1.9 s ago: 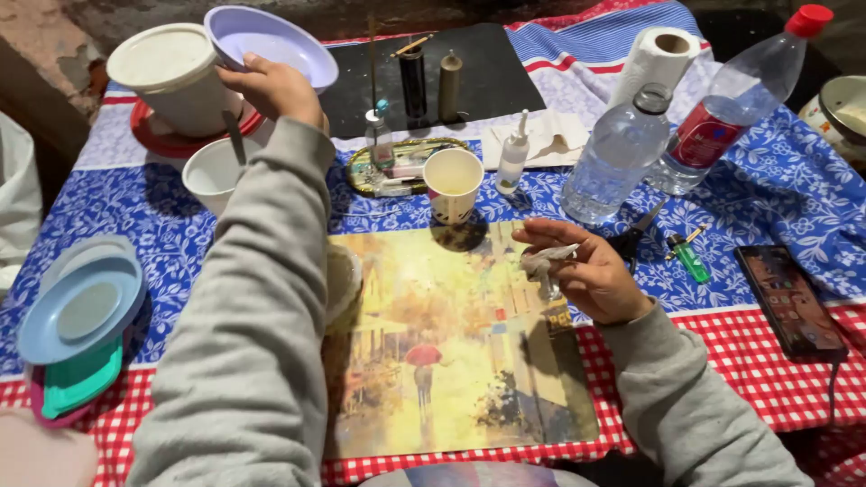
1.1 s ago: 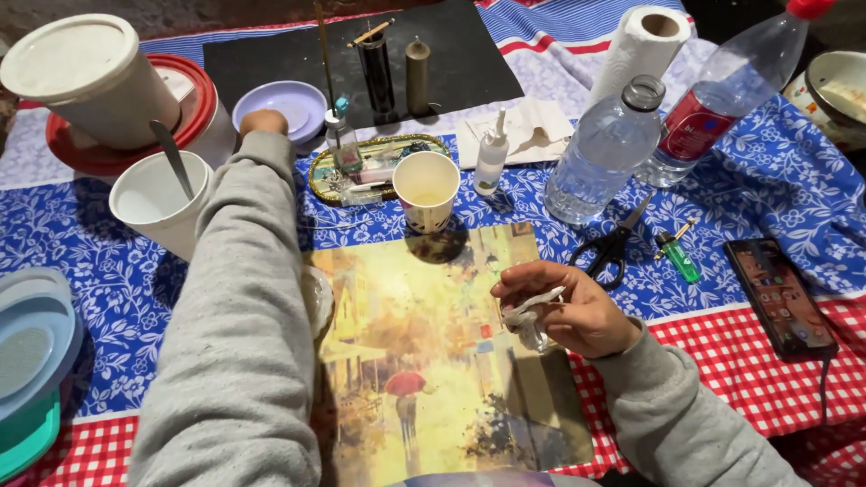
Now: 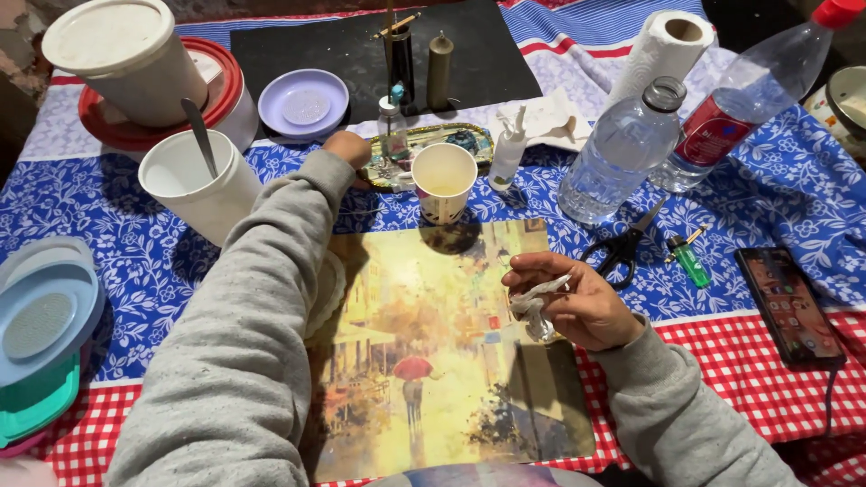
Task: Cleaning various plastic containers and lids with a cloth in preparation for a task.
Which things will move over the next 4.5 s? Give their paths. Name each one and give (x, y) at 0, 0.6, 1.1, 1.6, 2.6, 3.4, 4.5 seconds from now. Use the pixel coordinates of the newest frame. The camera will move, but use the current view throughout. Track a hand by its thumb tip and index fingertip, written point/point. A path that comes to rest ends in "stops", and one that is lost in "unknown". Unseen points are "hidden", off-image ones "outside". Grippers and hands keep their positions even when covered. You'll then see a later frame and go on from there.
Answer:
white heart-shaped mold: (326, 289) (314, 292) (299, 295) (293, 282) (278, 288) stops
blue round dish with textured center: (39, 322) (39, 322) (39, 322) (39, 322) (373, 332) (413, 344) (412, 342)
crumpled white paper towel: (536, 304) (533, 297) (526, 296) (525, 295) (529, 283) (404, 336) (430, 343)
left hand: (366, 160)/(354, 154) (335, 275)/(291, 242) (256, 296)/(235, 321) (247, 280)/(227, 312) (336, 410)/(353, 391) (409, 412)/(363, 295) (413, 414)/(364, 295)
right hand: (551, 317)/(518, 263) (542, 304)/(517, 264) (534, 305)/(510, 265) (533, 302)/(509, 261) (535, 286)/(516, 266) (421, 334)/(391, 330) (453, 343)/(422, 341)

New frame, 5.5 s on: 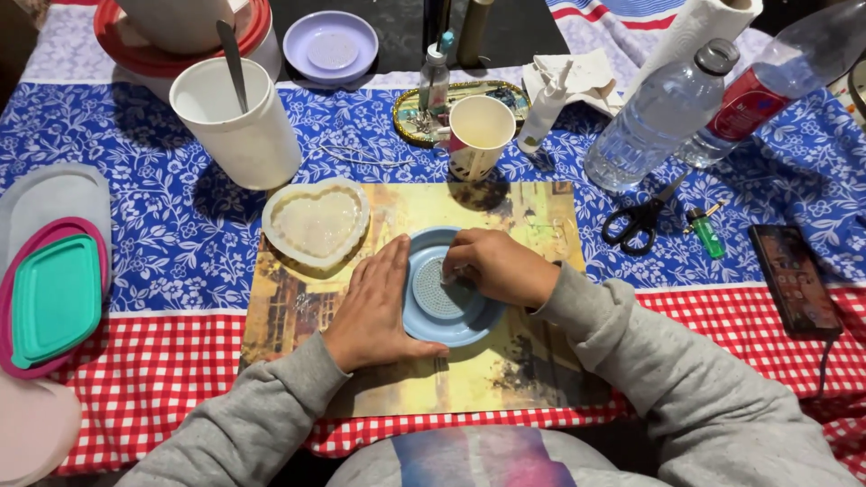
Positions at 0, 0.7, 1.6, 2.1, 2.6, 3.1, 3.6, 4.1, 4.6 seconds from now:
blue round dish with textured center: (445, 287) (445, 288) (445, 286) (443, 286) (446, 287) (436, 264) (430, 239) (438, 265) (425, 274)
crumpled white paper towel: (457, 280) hidden (456, 283) (463, 277) (500, 245) (468, 243) hidden hidden hidden
left hand: (443, 351)/(401, 236) (443, 352)/(400, 236) (443, 352)/(400, 235) (442, 351)/(401, 236) (415, 282)/(381, 244) (401, 232)/(389, 216) (392, 231)/(385, 193) (397, 215)/(420, 197) (384, 216)/(410, 203)
right hand: (465, 281)/(449, 274) (446, 270)/(431, 263) (464, 280)/(450, 277) (473, 272)/(460, 274) (499, 247)/(487, 240) (486, 259)/(468, 238) (443, 321)/(422, 299) (498, 269)/(496, 261) (486, 303)/(477, 289)

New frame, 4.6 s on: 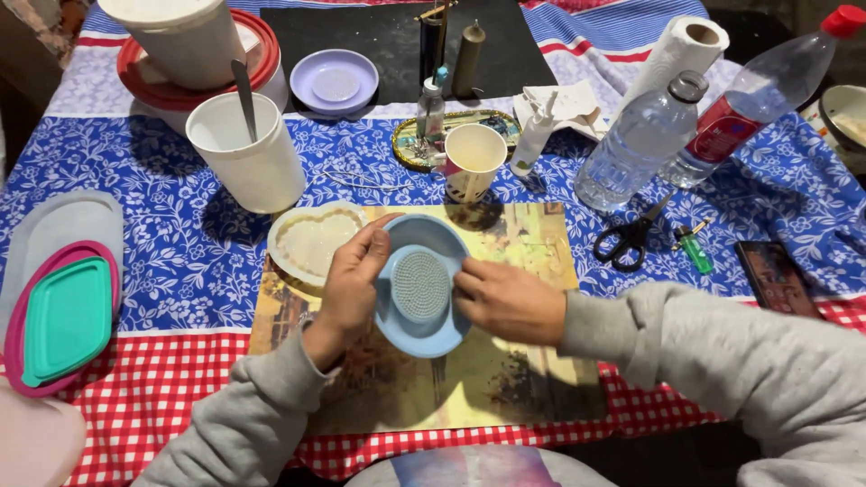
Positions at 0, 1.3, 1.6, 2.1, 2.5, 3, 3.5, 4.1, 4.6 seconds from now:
blue round dish with textured center: (421, 284) (439, 283) (441, 297) (436, 289) (416, 276) (436, 246) (427, 305) (415, 325) (451, 285)
crumpled white paper towel: hidden hidden hidden (470, 268) (461, 283) (449, 305) (532, 270) (515, 241) (461, 356)
left hand: (382, 230)/(407, 219) (398, 267)/(414, 234) (392, 254)/(427, 234) (388, 247)/(428, 237) (380, 247)/(394, 221) (417, 326)/(412, 252) (394, 244)/(423, 237) (412, 232)/(441, 261) (405, 277)/(420, 238)
right hand: (479, 312)/(471, 300) (469, 354)/(429, 345) (461, 284)/(448, 243) (438, 342)/(395, 324) (459, 325)/(440, 283) (476, 303)/(422, 256) (497, 340)/(458, 331) (486, 310)/(455, 287) (479, 346)/(419, 331)

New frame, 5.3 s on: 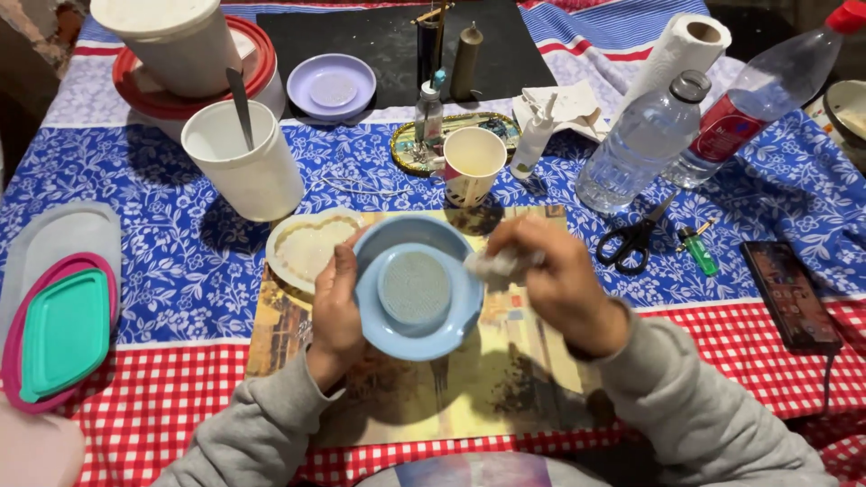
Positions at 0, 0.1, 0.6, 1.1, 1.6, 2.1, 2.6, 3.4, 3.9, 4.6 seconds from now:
blue round dish with textured center: (415, 287) (421, 297) (420, 301) (413, 294) (412, 298) (418, 306) (407, 290) (410, 297) stops
crumpled white paper towel: (498, 265) (504, 240) (442, 277) (425, 274) (402, 285) (415, 273) (406, 319) (422, 267) (489, 172) (481, 162)
left hand: (339, 245)/(380, 225) (348, 255)/(388, 236) (352, 257)/(393, 244) (349, 263)/(381, 243) (360, 267)/(386, 244) (359, 269)/(392, 249) (336, 254)/(372, 237) (338, 254)/(375, 241) (345, 251)/(384, 241) (348, 254)/(386, 244)
right hand: (514, 259)/(497, 250) (520, 235)/(497, 220) (450, 270)/(438, 261) (442, 283)/(427, 260) (432, 306)/(395, 281) (440, 291)/(412, 270) (433, 332)/(403, 317) (448, 280)/(421, 261) (497, 177)/(477, 162) (480, 167)/(469, 175)

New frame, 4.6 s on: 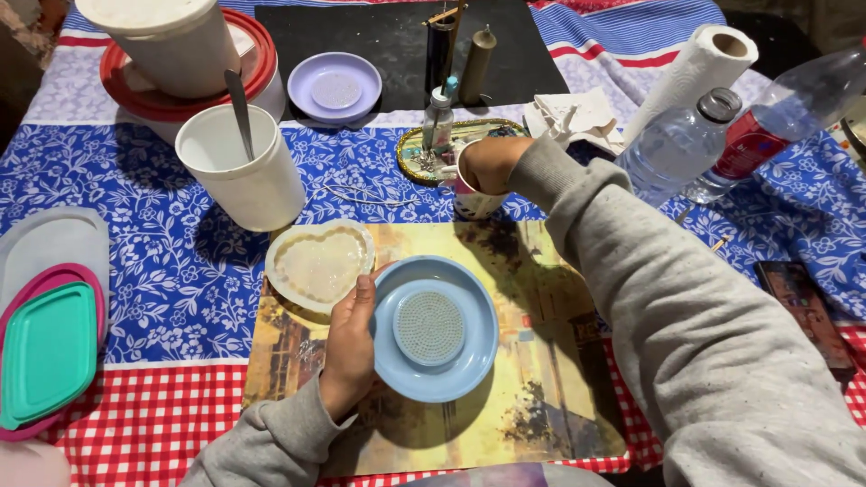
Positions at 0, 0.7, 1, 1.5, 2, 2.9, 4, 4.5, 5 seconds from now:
blue round dish with textured center: (430, 329) (430, 329) (430, 328) (432, 329) (430, 317) (436, 312) (451, 317) (449, 321) (434, 304)
crumpled white paper towel: (504, 182) (495, 171) (500, 158) (492, 167) (527, 176) (426, 315) (467, 300) hidden hidden
left hand: (363, 278)/(401, 266) (364, 278)/(405, 266) (364, 277)/(405, 265) (364, 277)/(405, 264) (357, 276)/(397, 257) (378, 275)/(411, 248) (387, 269)/(423, 251) (392, 273)/(424, 255) (363, 266)/(398, 246)
right hand: (496, 182)/(484, 189) (497, 173)/(485, 164) (503, 165)/(493, 141) (492, 170)/(483, 159) (521, 167)/(510, 156) (453, 333)/(425, 314) (481, 313)/(464, 291) (462, 342)/(432, 322) (450, 357)/(419, 335)

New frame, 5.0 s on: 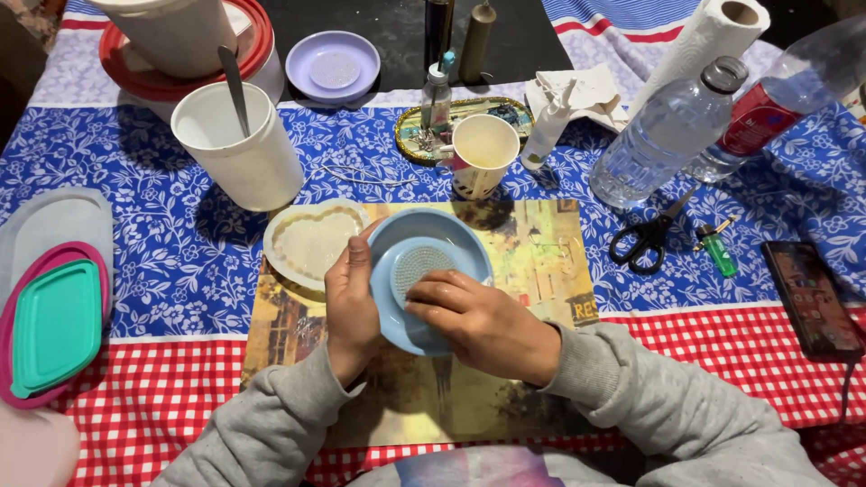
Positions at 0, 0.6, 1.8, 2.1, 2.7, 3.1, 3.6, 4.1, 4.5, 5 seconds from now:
blue round dish with textured center: (426, 277) (415, 270) (426, 275) (419, 266) (418, 265) (420, 270) (422, 271) (419, 270) (427, 277) (438, 294)
crumpled white paper towel: hidden (449, 295) (426, 311) (455, 291) (439, 307) (437, 304) (453, 274) (452, 281) (453, 281) (443, 274)
left hand: (354, 239)/(391, 220) (332, 229)/(380, 208) (350, 237)/(385, 218) (339, 233)/(376, 209) (337, 230)/(375, 210) (341, 232)/(376, 213) (347, 233)/(380, 215) (345, 228)/(381, 214) (358, 235)/(389, 221) (382, 246)/(414, 230)
right hand: (440, 329)/(408, 306) (462, 300)/(441, 282) (429, 319)/(423, 302) (452, 290)/(450, 274) (445, 310)/(432, 289) (446, 312)/(434, 297) (461, 282)/(452, 265) (457, 282)/(450, 264) (455, 287)/(448, 269) (446, 281)/(439, 261)

